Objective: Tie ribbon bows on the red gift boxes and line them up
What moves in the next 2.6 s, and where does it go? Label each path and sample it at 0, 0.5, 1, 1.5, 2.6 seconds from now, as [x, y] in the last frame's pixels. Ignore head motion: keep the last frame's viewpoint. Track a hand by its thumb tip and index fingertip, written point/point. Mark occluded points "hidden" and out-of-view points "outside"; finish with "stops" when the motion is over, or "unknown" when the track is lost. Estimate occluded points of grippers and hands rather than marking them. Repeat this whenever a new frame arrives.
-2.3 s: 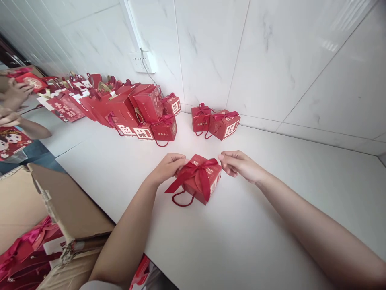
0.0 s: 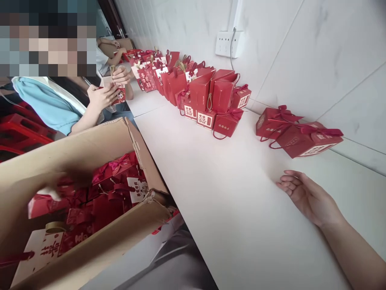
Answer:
red gift box with ribbon bow: [306, 140] [306, 140] [306, 140] [307, 135] [265, 181]
right hand: [302, 174]/[288, 172] [296, 176]/[286, 175] [291, 175]/[282, 173] [296, 136]/[335, 117] [286, 212]/[275, 214]

